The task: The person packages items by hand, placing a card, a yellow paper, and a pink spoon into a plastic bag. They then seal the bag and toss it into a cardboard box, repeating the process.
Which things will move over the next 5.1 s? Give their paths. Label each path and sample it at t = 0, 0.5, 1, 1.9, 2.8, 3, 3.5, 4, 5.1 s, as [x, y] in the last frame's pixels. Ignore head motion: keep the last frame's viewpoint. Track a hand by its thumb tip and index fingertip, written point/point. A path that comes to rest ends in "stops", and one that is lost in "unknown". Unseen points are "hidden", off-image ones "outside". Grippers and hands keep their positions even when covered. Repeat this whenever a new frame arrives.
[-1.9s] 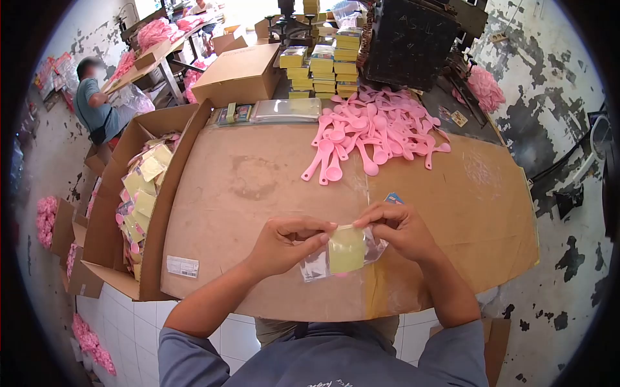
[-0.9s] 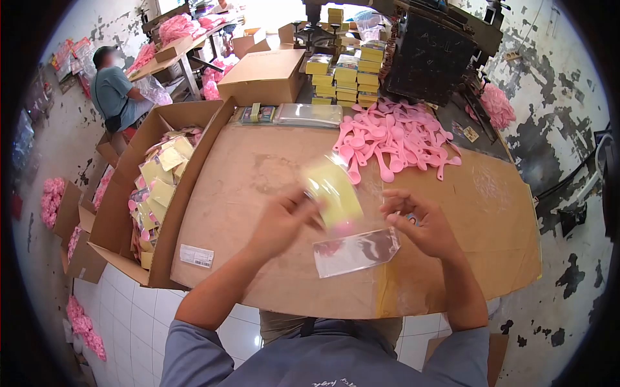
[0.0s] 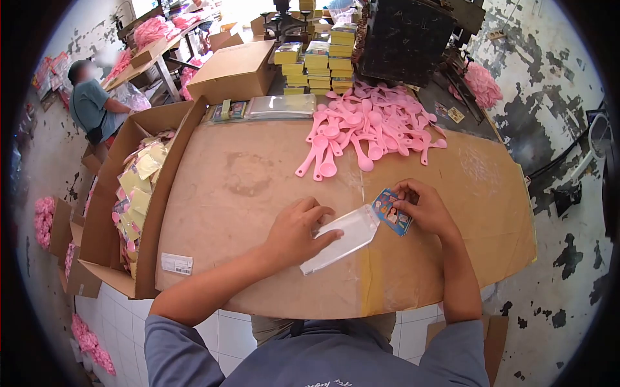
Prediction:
clear plastic bag: [341, 239] [330, 221] [326, 212] [306, 234] [316, 238] [327, 236] [312, 249] [301, 249] [300, 264]
blue picture card with yellow back: [392, 211] [385, 217] [358, 240] [368, 213] [346, 241] [350, 234] [324, 256] [322, 244] [323, 247]
pink plastic spoon: hidden hidden hidden hidden hidden hidden hidden [384, 154] [350, 196]
left hand: [335, 233]/[328, 223] [320, 226]/[319, 220] [314, 216]/[320, 208] [331, 231]/[333, 232] [336, 242]/[336, 237] [337, 240]/[338, 235] [333, 236]/[336, 233] [328, 227]/[331, 223] [329, 230]/[332, 222]
right hand: [396, 206]/[395, 195] [389, 217]/[387, 209] [365, 233]/[360, 224] [373, 209]/[378, 198] [358, 237]/[350, 224] [359, 230]/[356, 209] [351, 237]/[347, 232] [390, 151]/[389, 148] [348, 175]/[353, 147]

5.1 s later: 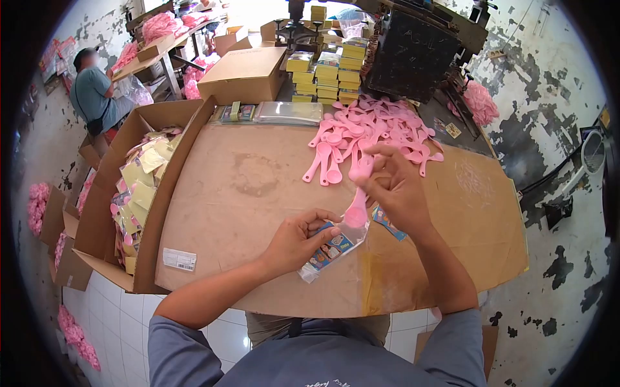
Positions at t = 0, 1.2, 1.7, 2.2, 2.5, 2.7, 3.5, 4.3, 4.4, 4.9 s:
clear plastic bag: [332, 249] [335, 241] [322, 260] [319, 268] [319, 269] [320, 269] [322, 256] [326, 243] [328, 244] [333, 244]
blue picture card with yellow back: [329, 247] [331, 245] [319, 266] [317, 274] [317, 274] [318, 273] [320, 262] [326, 249] [328, 249] [333, 251]
pink plastic spoon: [359, 198] [342, 233] [332, 243] [335, 251] [334, 248] [333, 247] [332, 241] [331, 231] stops
left hand: [336, 230]/[339, 224] [340, 252]/[348, 216] [331, 233]/[337, 206] [332, 241]/[338, 213] [331, 246]/[337, 213] [332, 247]/[337, 214] [330, 228]/[336, 207] [312, 206]/[316, 201] [310, 204]/[315, 201] [301, 197]/[324, 207]
right hand: [360, 179]/[364, 155] [362, 217]/[356, 209] [355, 216]/[350, 208] [342, 214]/[339, 200] [342, 221]/[346, 213] [346, 225]/[348, 216] [492, 191]/[492, 177] [343, 237]/[338, 216] [345, 237]/[341, 217] [349, 234]/[343, 222]

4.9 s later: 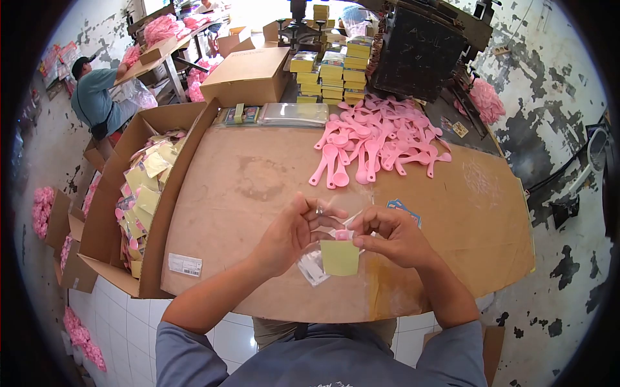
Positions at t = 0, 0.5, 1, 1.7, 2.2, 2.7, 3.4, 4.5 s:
clear plastic bag: [340, 251] [344, 250] [348, 251] [345, 249] [344, 244] [335, 216] hidden hidden
blue picture card with yellow back: [340, 257] [344, 254] [348, 253] [345, 252] [344, 246] [336, 217] hidden hidden
pink plastic spoon: [342, 236] [346, 228] [352, 229] [349, 226] [348, 222] [330, 185] hidden hidden
clear plastic bag: hidden hidden hidden hidden hidden [337, 251] [343, 250] [328, 222]
blue picture card with yellow back: [405, 213] [405, 213] [405, 213] [405, 213] [405, 213] [405, 213] [408, 218] [372, 235]
left hand: [308, 203]/[331, 212] [328, 229]/[339, 220] [327, 231]/[342, 224] [333, 231]/[338, 216] [333, 228]/[336, 205] [312, 205]/[316, 197] [340, 232]/[335, 220] [319, 208]/[323, 201]
right hand: [356, 240]/[350, 228] [366, 228]/[359, 220] [372, 229]/[365, 225] [365, 230]/[359, 221] [359, 241]/[351, 217] [382, 209]/[380, 186] [413, 216]/[415, 209] [371, 238]/[367, 232]

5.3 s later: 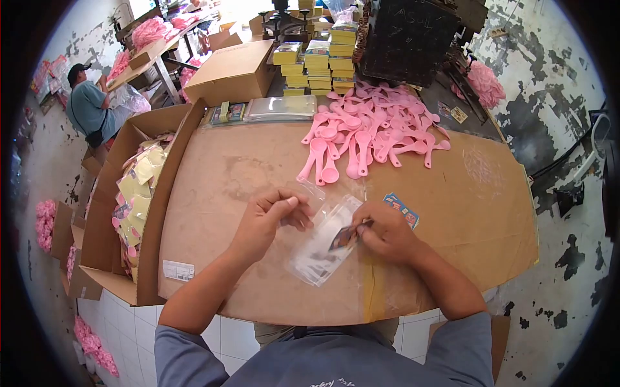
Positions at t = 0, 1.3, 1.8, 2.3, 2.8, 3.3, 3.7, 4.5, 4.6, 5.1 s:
clear plastic bag: [302, 213] [307, 241] [305, 241] [311, 257] [305, 284] [324, 251] [310, 271] [310, 283] [311, 283] [321, 279]
blue picture card with yellow back: [347, 235] [296, 247] [287, 247] [304, 262] [281, 303] [279, 298] [253, 310] [275, 312] [283, 309] [306, 301]
pink plastic spoon: hidden [365, 155] [351, 196] [344, 231] [315, 274] [327, 241] [310, 294] hidden hidden hidden
left hand: [294, 199]/[305, 203] [316, 219]/[320, 216] [313, 215]/[317, 213] [327, 235]/[331, 228] [327, 251]/[340, 245] [330, 260]/[341, 229] [316, 236]/[322, 217] [326, 256]/[330, 237] [327, 256]/[333, 236] [327, 250]/[336, 226]
right hand: [362, 229]/[355, 220] [363, 170]/[369, 157] [381, 205]/[368, 193] [371, 226]/[350, 206] [343, 260]/[326, 242] [352, 232]/[352, 224] [350, 224]/[346, 217] [339, 243]/[341, 232] [343, 231]/[346, 223] [371, 235]/[374, 221]

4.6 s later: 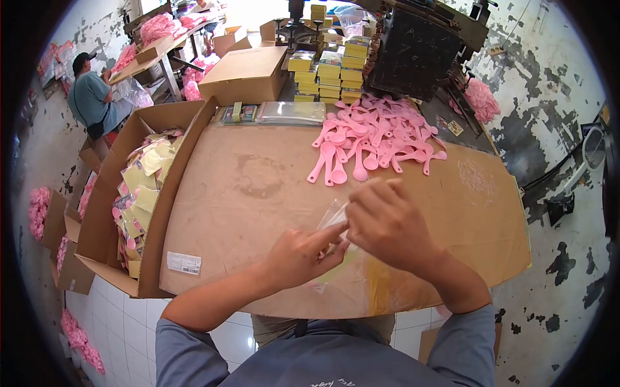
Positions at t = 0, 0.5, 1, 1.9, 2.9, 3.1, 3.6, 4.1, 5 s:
clear plastic bag: [332, 266] [338, 263] [337, 265] [344, 246] [354, 245] [352, 245] [352, 233] [248, 137] hidden
blue picture card with yellow back: [332, 270] [338, 263] [338, 266] [344, 247] [354, 243] [352, 243] [352, 232] [238, 135] hidden
pink plastic spoon: hidden hidden hidden hidden [353, 267] [352, 267] [354, 253] [272, 137] hidden
left hand: [342, 245]/[348, 226] [341, 241]/[350, 218] [340, 243]/[349, 220] [335, 219]/[341, 203] [332, 220]/[344, 218] [337, 225]/[345, 218] [336, 223]/[341, 206] [227, 165]/[238, 146] [334, 220]/[330, 197]
right hand: [359, 221]/[362, 213] [384, 225]/[387, 211] [384, 204]/[389, 197] [370, 237]/[364, 209] [377, 227]/[369, 220] [373, 227]/[366, 220] [364, 233]/[358, 216] [399, 197]/[399, 181] [401, 208]/[401, 195]

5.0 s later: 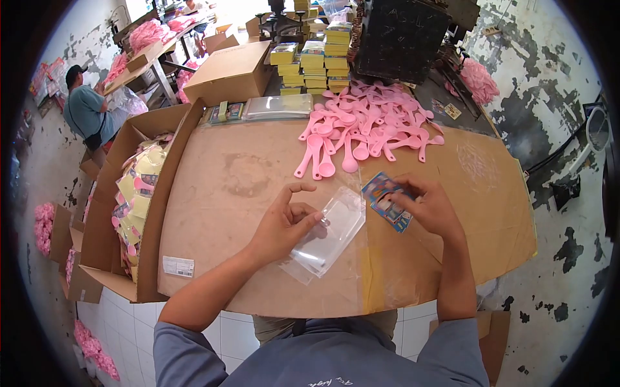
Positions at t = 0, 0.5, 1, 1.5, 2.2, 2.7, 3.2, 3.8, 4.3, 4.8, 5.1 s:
clear plastic bag: [325, 232] [321, 244] [314, 250] [312, 237] [316, 240] [316, 249] [315, 247] [336, 224] [336, 226] [337, 247] [330, 251]
blue picture card with yellow back: [385, 194] [354, 223] [314, 244] [299, 240] [304, 243] [304, 253] [294, 262] [312, 252] [302, 259] [311, 268] [308, 270]
pink plastic spoon: hidden hidden hidden [362, 153] [361, 190] [339, 202] [314, 249] [329, 229] [323, 220] [339, 278] [326, 282]
left hand: [319, 216]/[314, 192] [330, 232]/[327, 201] [323, 226]/[322, 197] [318, 220]/[322, 201] [321, 221]/[327, 213] [324, 226]/[332, 215] [321, 227]/[333, 220] [326, 248]/[339, 216] [322, 238]/[310, 185] [322, 227]/[327, 209] [320, 233]/[324, 213]
right hand: [393, 200]/[392, 185] [369, 218]/[359, 201] [348, 225]/[341, 218] [368, 174]/[360, 165] [359, 187]/[355, 163] [340, 193]/[348, 159] [344, 209]/[337, 191] [347, 213]/[342, 195] [349, 218]/[341, 199] [345, 214]/[346, 197] [333, 224]/[330, 213]

